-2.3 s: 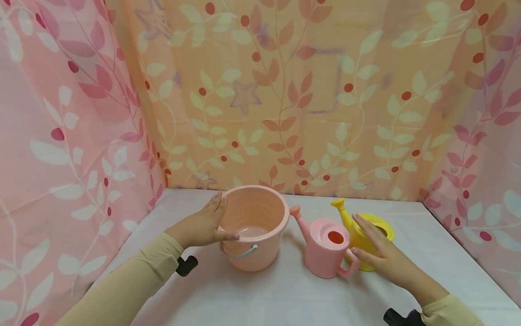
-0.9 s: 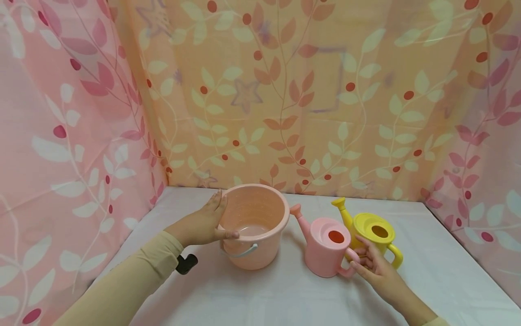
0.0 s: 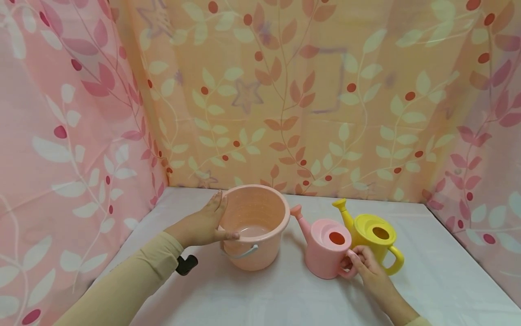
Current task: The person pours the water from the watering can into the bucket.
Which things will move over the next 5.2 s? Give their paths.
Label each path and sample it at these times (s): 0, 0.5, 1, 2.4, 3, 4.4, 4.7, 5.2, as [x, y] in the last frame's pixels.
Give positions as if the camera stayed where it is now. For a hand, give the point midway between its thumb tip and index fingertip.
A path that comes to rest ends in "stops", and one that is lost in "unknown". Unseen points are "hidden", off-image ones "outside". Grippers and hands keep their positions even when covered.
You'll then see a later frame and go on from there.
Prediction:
pink watering can: [327, 251] [327, 250] [327, 250] [341, 237] [347, 229] [338, 209] [335, 207] [331, 207]
right hand: [348, 255] [348, 261] [345, 259] [367, 244] [375, 235] [365, 206] [361, 202] [354, 198]

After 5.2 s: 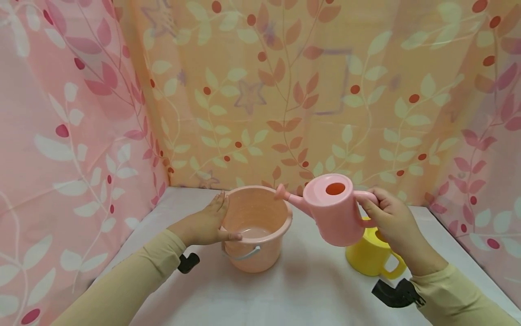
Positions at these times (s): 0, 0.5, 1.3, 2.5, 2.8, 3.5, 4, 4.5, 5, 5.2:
pink watering can: [335, 210] [331, 211] [327, 210] [321, 205] stops
right hand: [358, 201] [352, 201] [348, 199] [337, 191] [337, 192] [336, 194] stops

